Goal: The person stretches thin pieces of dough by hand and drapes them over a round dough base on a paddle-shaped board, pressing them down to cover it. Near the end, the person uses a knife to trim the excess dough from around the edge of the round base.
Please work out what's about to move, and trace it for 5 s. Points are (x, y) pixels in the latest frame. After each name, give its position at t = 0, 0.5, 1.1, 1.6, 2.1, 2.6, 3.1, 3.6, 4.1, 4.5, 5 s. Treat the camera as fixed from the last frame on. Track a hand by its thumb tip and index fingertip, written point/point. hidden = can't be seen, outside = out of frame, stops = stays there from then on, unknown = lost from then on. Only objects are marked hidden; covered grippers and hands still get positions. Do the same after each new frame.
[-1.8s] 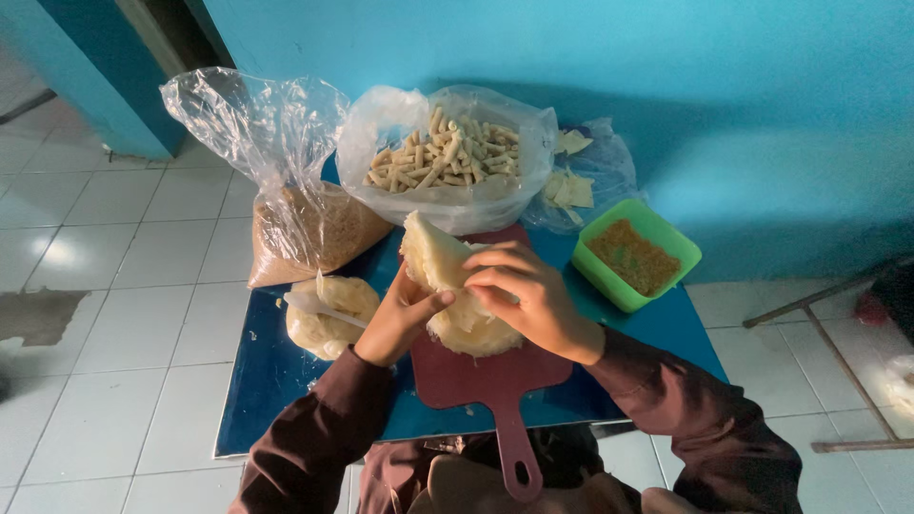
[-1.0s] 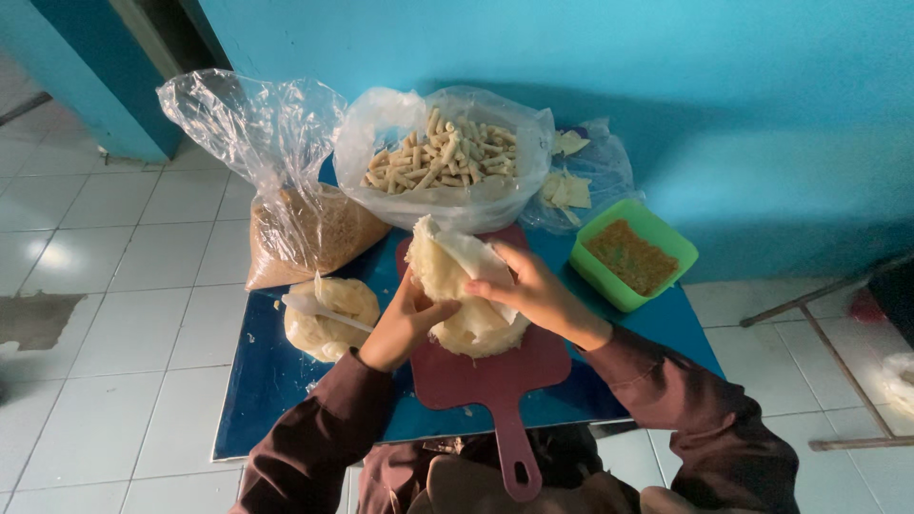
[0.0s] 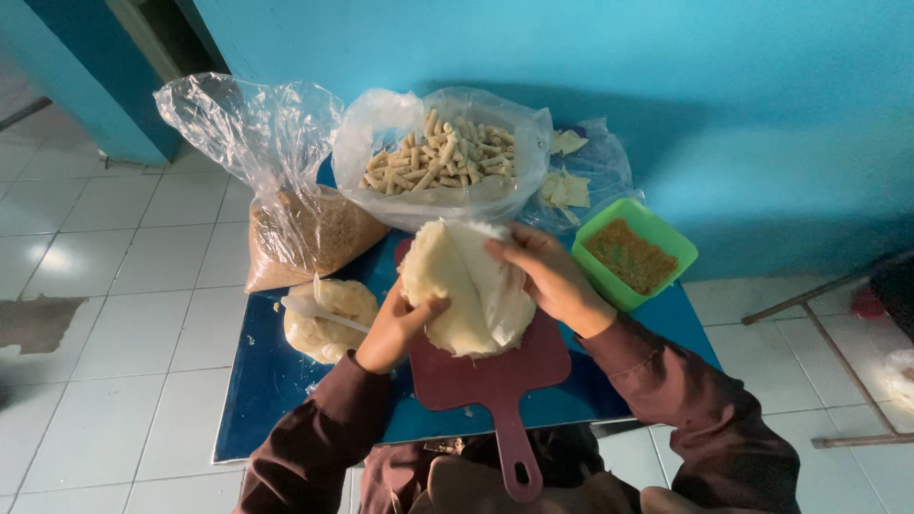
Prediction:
stack of round dough wrappers: (440, 283) (406, 270) (370, 252) (360, 256) (365, 259) (368, 259) (383, 261) (433, 271) (432, 263) (431, 261) (436, 269)
thin round dough sheet: (494, 278) (479, 271) (490, 225) (520, 231) (476, 295) stops
left hand: (444, 301)/(439, 257) (398, 292)/(407, 260) (351, 274)/(359, 246) (344, 267)/(356, 248) (351, 265)/(370, 248) (356, 264)/(376, 249) (372, 268)/(380, 248) (418, 285)/(423, 242) (432, 294)/(433, 250) (449, 299)/(441, 249) (455, 307)/(442, 252)
right hand: (496, 244)/(480, 232) (516, 238)/(490, 230) (545, 210)/(521, 201) (546, 213)/(527, 202) (489, 334)/(447, 316) (519, 260)/(519, 252) (514, 280)/(528, 270) (514, 257)/(517, 234) (482, 302)/(483, 290) (485, 296)/(485, 288) (472, 310)/(473, 269)

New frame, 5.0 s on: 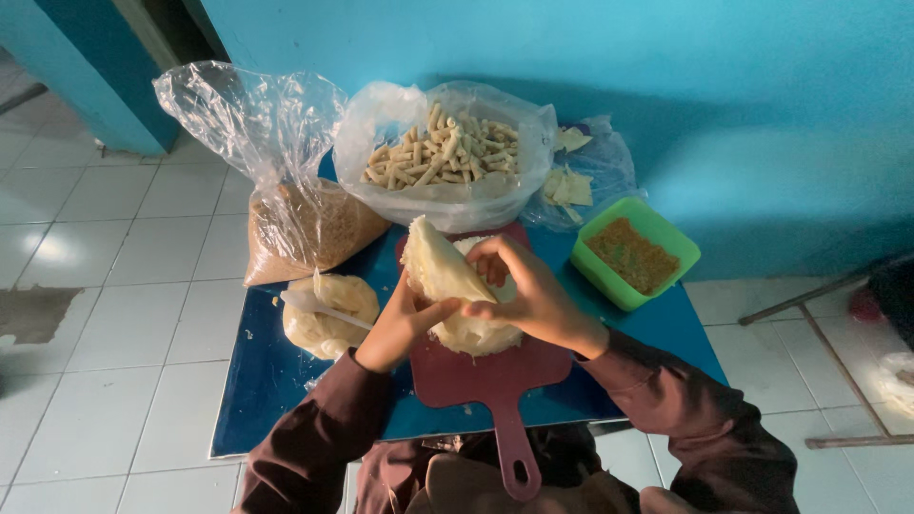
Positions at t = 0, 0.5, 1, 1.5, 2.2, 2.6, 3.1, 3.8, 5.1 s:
stack of round dough wrappers: (437, 266) (436, 264) (433, 270) (443, 301) (461, 306) (468, 314) (427, 270) (365, 285) (383, 285)
thin round dough sheet: (461, 274) (471, 283) (472, 287) (489, 289) (501, 289) (509, 293) (510, 235) (519, 242) (482, 295)
left hand: (455, 304)/(442, 248) (450, 304)/(441, 253) (439, 291)/(441, 256) (431, 285)/(442, 260) (456, 322)/(455, 270) (455, 306)/(463, 284) (376, 286)/(395, 236) (310, 269)/(336, 239) (337, 265)/(361, 245)
right hand: (472, 307)/(473, 266) (461, 329)/(474, 289) (479, 273)/(481, 259) (497, 263)/(512, 256) (484, 273)/(491, 272) (488, 268)/(498, 266) (567, 185)/(545, 187) (560, 188)/(525, 195) (491, 247)/(492, 242)

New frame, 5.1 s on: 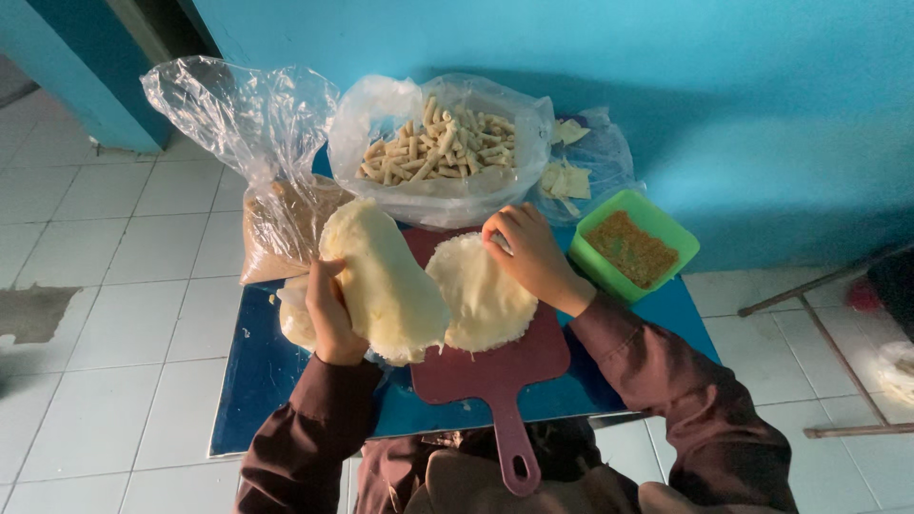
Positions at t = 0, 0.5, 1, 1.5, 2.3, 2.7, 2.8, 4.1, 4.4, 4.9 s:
stack of round dough wrappers: (381, 281) (391, 278) (425, 254) (436, 265) (409, 261) (386, 262) (363, 278) (430, 252) (437, 250) (447, 257)
thin round dough sheet: hidden hidden hidden (479, 252) (492, 237) (505, 215) (539, 206) (475, 305) stops
left hand: (335, 262)/(358, 241) (345, 261)/(362, 232) (400, 269)/(403, 229) (411, 275)/(414, 236) (381, 272)/(381, 226) (372, 276)/(361, 261) (316, 266)/(357, 246) (413, 280)/(410, 238) (429, 293)/(424, 238) (445, 300)/(433, 249)
right hand: (489, 242)/(490, 237) (482, 241)/(479, 222) (480, 284)/(474, 262) (502, 239)/(498, 234) (536, 204)/(506, 198) (569, 186)/(541, 178) (582, 179)/(556, 173) (459, 306)/(460, 275) (465, 300)/(464, 279) (464, 290)/(469, 278)

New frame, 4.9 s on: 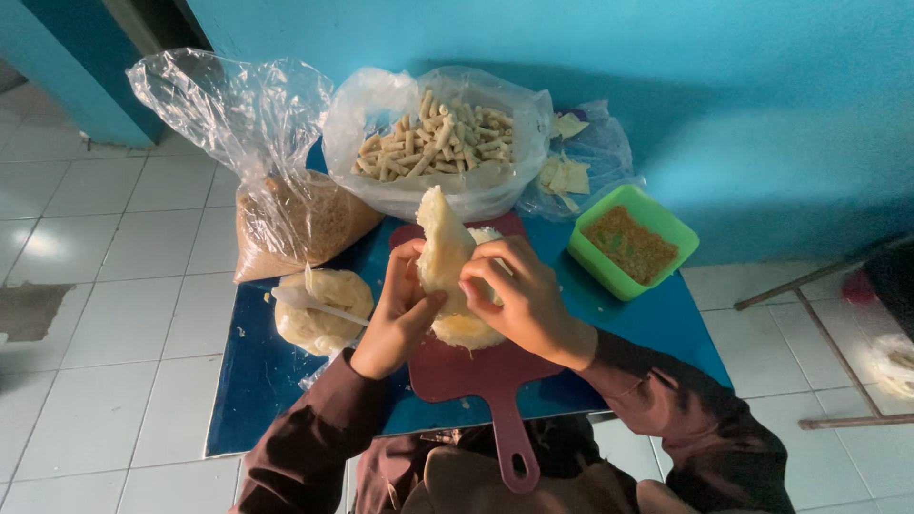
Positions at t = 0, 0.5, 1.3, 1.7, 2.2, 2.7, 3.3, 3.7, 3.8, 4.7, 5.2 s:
stack of round dough wrappers: (444, 253) (445, 248) (444, 247) (439, 247) (445, 245) (450, 251) (437, 291) (421, 274) (427, 282) (394, 276) (359, 253)
thin round dough sheet: hidden hidden hidden (459, 267) (461, 251) (471, 244) (468, 279) (473, 264) (485, 280) (475, 275) (481, 248)
left hand: (442, 297)/(430, 245) (444, 299)/(431, 241) (445, 296)/(432, 239) (441, 277)/(431, 238) (454, 300)/(444, 246) (443, 290)/(444, 250) (433, 279)/(433, 269) (395, 272)/(395, 257) (412, 277)/(404, 272) (372, 258)/(402, 231) (307, 246)/(336, 215)
right hand: (462, 286)/(467, 275) (458, 287)/(466, 270) (460, 280)/(461, 270) (471, 269)/(476, 261) (449, 287)/(474, 263) (484, 259)/(479, 235) (469, 281)/(475, 276) (499, 262)/(468, 250) (495, 247)/(464, 243) (493, 260)/(474, 235) (532, 221)/(505, 215)

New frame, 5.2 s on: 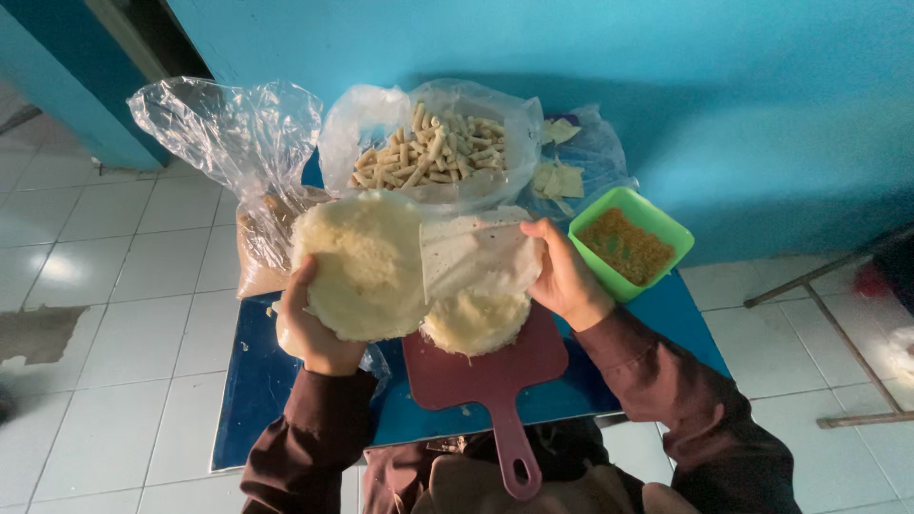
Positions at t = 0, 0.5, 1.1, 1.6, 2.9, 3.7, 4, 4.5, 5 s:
stack of round dough wrappers: (358, 266) (339, 258) (343, 261) (350, 262) (358, 265) (407, 263) (428, 255) (429, 245) (429, 247)
thin round dough sheet: (480, 256) (504, 236) (469, 291) (467, 293) (472, 294) (470, 301) stops
left hand: (308, 260)/(335, 229) (281, 266)/(307, 226) (292, 265)/(313, 229) (301, 263)/(327, 228) (312, 261)/(342, 231) (354, 253)/(395, 232) (399, 257)/(437, 235) (440, 287)/(434, 231) (439, 288)/(432, 231)
right hand: (529, 227)/(502, 222) (538, 215)/(515, 200) (468, 330)/(461, 318) (493, 325)/(480, 303) (518, 285)/(530, 275) (426, 328)/(416, 297) (454, 295)/(442, 283) (458, 293)/(450, 261) (470, 265)/(466, 257)

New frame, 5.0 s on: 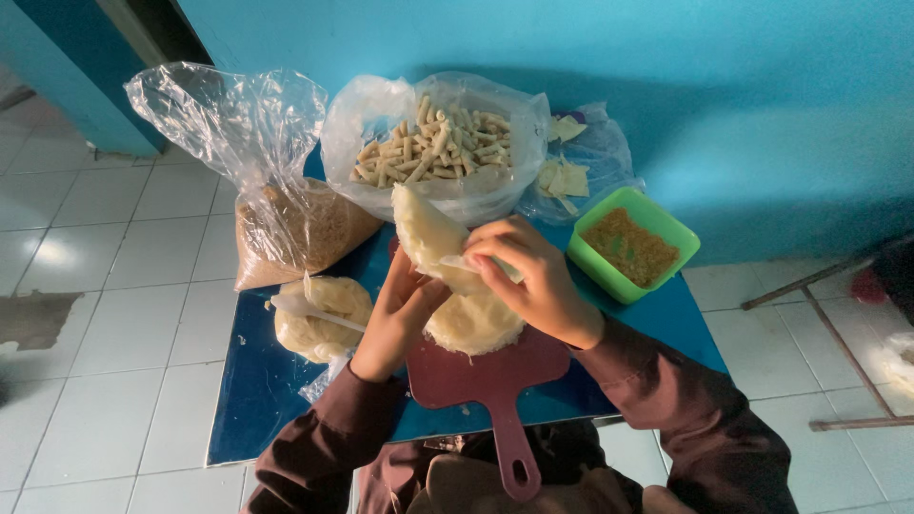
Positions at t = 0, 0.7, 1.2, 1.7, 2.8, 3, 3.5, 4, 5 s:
stack of round dough wrappers: (431, 243) (437, 268) (443, 282) (404, 273) (344, 281) (348, 281) (354, 280) (368, 274) (426, 252)
thin round dough sheet: (457, 260) (481, 262) (486, 270) (479, 250) (521, 202) (474, 287) (473, 288) (473, 288) (472, 295)
left hand: (440, 285)/(434, 227) (437, 282)/(432, 232) (440, 277)/(433, 240) (368, 277)/(377, 243) (315, 275)/(330, 261) (316, 267)/(350, 248) (322, 262)/(359, 247) (352, 260)/(377, 242) (428, 295)/(417, 225)
right hand: (472, 262)/(468, 255) (489, 236)/(488, 234) (477, 252)/(482, 238) (517, 207)/(487, 205) (534, 221)/(517, 183) (485, 308)/(439, 296) (457, 323)/(459, 313) (459, 345)/(461, 326) (473, 308)/(472, 282)

